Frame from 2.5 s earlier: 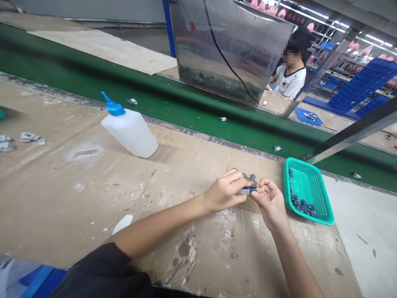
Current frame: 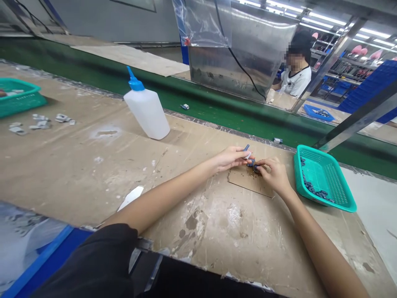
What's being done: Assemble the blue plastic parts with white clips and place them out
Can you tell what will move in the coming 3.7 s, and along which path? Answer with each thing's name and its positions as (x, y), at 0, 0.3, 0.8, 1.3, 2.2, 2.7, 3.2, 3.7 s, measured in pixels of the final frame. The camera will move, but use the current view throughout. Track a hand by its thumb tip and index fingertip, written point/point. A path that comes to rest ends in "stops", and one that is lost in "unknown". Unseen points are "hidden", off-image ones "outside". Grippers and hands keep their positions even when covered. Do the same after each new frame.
white clip with blue lever: (247, 152) (247, 152) (249, 155) (253, 163) (260, 166) (259, 127) (262, 131) (262, 131)
white clip with blue lever: (185, 106) (185, 106) (185, 106) (185, 106) (185, 106) (185, 106) (234, 121) (249, 138)
small blue plastic part: (254, 166) (257, 164) (257, 168) (260, 162) (266, 164) (265, 128) (265, 132) (265, 132)
left hand: (249, 154)/(252, 154) (250, 158)/(253, 156) (252, 161)/(254, 158) (255, 170)/(257, 165) (261, 171)/(262, 171) (255, 134)/(254, 128) (233, 126)/(234, 121) (247, 141)/(249, 136)
right hand: (259, 167)/(255, 167) (263, 165)/(256, 161) (260, 168)/(256, 167) (263, 164)/(263, 160) (263, 167)/(266, 162) (313, 175)/(309, 172) (308, 180)/(304, 179) (276, 161)/(270, 158)

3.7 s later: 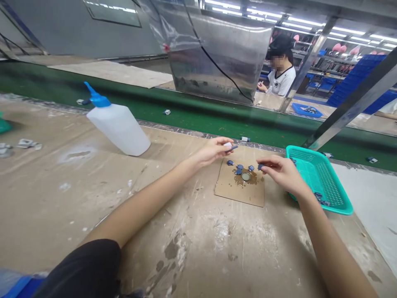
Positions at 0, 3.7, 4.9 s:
white clip with blue lever: (230, 147) (258, 135) (258, 135)
white clip with blue lever: (167, 112) (167, 112) (234, 138)
small blue plastic part: (260, 167) (261, 135) (261, 135)
right hand: (263, 167)/(258, 164) (322, 180)/(313, 179) (249, 169)/(241, 169)

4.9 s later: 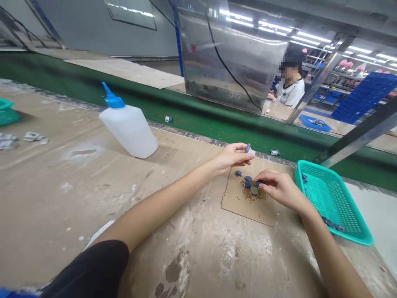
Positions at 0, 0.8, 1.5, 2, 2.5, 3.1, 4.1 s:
white clip with blue lever: (250, 151) (253, 166) (262, 174) (268, 166) (251, 141) stops
white clip with blue lever: (169, 119) (169, 119) (169, 119) (169, 119) (195, 128) (206, 132) (222, 145)
small blue plastic part: (257, 184) (260, 180) (269, 174) (273, 169) (254, 141) stops
left hand: (255, 156)/(251, 152) (255, 173)/(254, 165) (265, 181)/(266, 177) (264, 171)/(265, 159) (221, 136)/(221, 127) (209, 136)/(206, 126) (223, 147)/(227, 141)
right hand: (261, 184)/(252, 183) (263, 181)/(259, 178) (267, 177)/(272, 171) (275, 175)/(273, 163) (304, 194)/(299, 186) (315, 227)/(314, 222) (315, 181)/(306, 179)

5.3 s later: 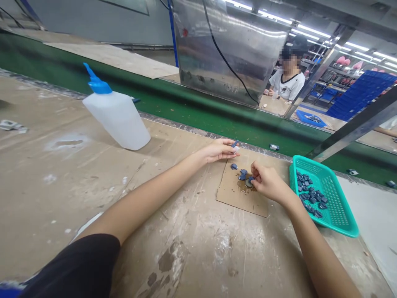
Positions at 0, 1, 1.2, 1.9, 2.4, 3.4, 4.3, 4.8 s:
white clip with blue lever: (235, 147) (258, 162) (256, 164) (244, 130) (307, 153) stops
white clip with blue lever: (135, 100) (135, 100) (135, 100) (135, 100) (135, 100) (194, 114) (250, 152) (264, 169)
small blue plastic part: (252, 179) (262, 163) (260, 165) (236, 133) (230, 132) stops
small blue plastic part: hidden hidden hidden hidden hidden (254, 176) (257, 178) (268, 168)
left hand: (237, 152)/(237, 145) (256, 168)/(255, 155) (256, 170)/(256, 156) (235, 136)/(234, 133) (200, 123)/(197, 111) (197, 115)/(199, 118) (248, 160)/(247, 153) (259, 177)/(260, 175)
right hand: (257, 181)/(253, 177) (263, 164)/(275, 158) (260, 166)/(272, 158) (302, 170)/(296, 163) (309, 182)/(300, 178) (256, 180)/(249, 177) (259, 179)/(253, 171) (266, 168)/(272, 153)

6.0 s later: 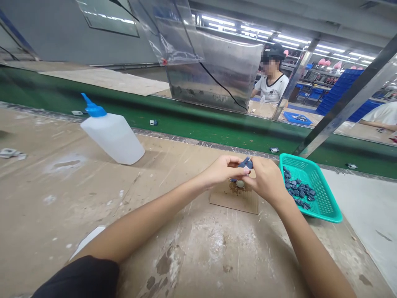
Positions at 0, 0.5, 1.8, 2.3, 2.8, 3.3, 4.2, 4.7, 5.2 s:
white clip with blue lever: (246, 166) (215, 141) (297, 160) stops
white clip with blue lever: (153, 123) (153, 123) (214, 142) (206, 155) (206, 158) (215, 159) (224, 170) (231, 169) (239, 168)
small blue plastic part: (250, 165) (219, 141) (228, 146) (228, 146) (228, 146) (228, 146) (228, 146) hidden hidden
small blue plastic part: hidden hidden (243, 173) (234, 181) (234, 183) (235, 182) (233, 170) (237, 169) (244, 170)
left hand: (251, 173)/(247, 173) (217, 139)/(215, 136) (217, 142)/(224, 139) (231, 159)/(237, 153) (233, 165)/(239, 155) (233, 165)/(236, 160) (237, 179)/(240, 178) (243, 178)/(240, 179) (246, 175)/(246, 175)
right hand: (241, 173)/(248, 170) (291, 176)/(284, 174) (248, 176)/(244, 173) (246, 182)/(240, 180) (245, 183)/(239, 181) (246, 182)/(240, 180) (241, 173)/(250, 167) (234, 181)/(244, 180) (241, 177)/(247, 175)

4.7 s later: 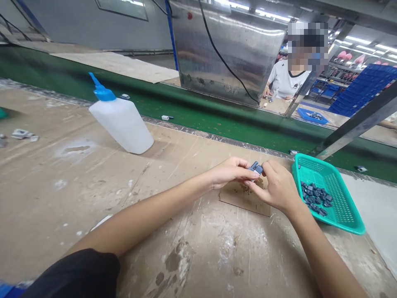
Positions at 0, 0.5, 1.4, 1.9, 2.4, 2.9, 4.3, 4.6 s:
white clip with blue lever: (254, 169) (260, 167) (237, 133) stops
white clip with blue lever: (166, 118) (166, 118) (190, 123) (242, 148) (245, 158) (245, 165) (258, 174) (228, 139)
small blue plastic part: (259, 169) (265, 169) (240, 135) stops
small blue plastic part: hidden hidden (302, 168) (258, 174) (255, 179) (254, 180) (265, 175) (233, 139)
left hand: (261, 177)/(256, 179) (263, 174)/(262, 174) (193, 125)/(196, 122) (242, 153)/(245, 146) (248, 165)/(250, 157) (246, 173)/(249, 162) (258, 176)/(266, 165) (231, 143)/(232, 139)
right hand: (249, 180)/(260, 179) (256, 176)/(262, 174) (303, 170)/(298, 168) (268, 172)/(261, 171) (260, 182)/(253, 181) (259, 182)/(255, 181) (269, 173)/(261, 157) (305, 178)/(300, 172)

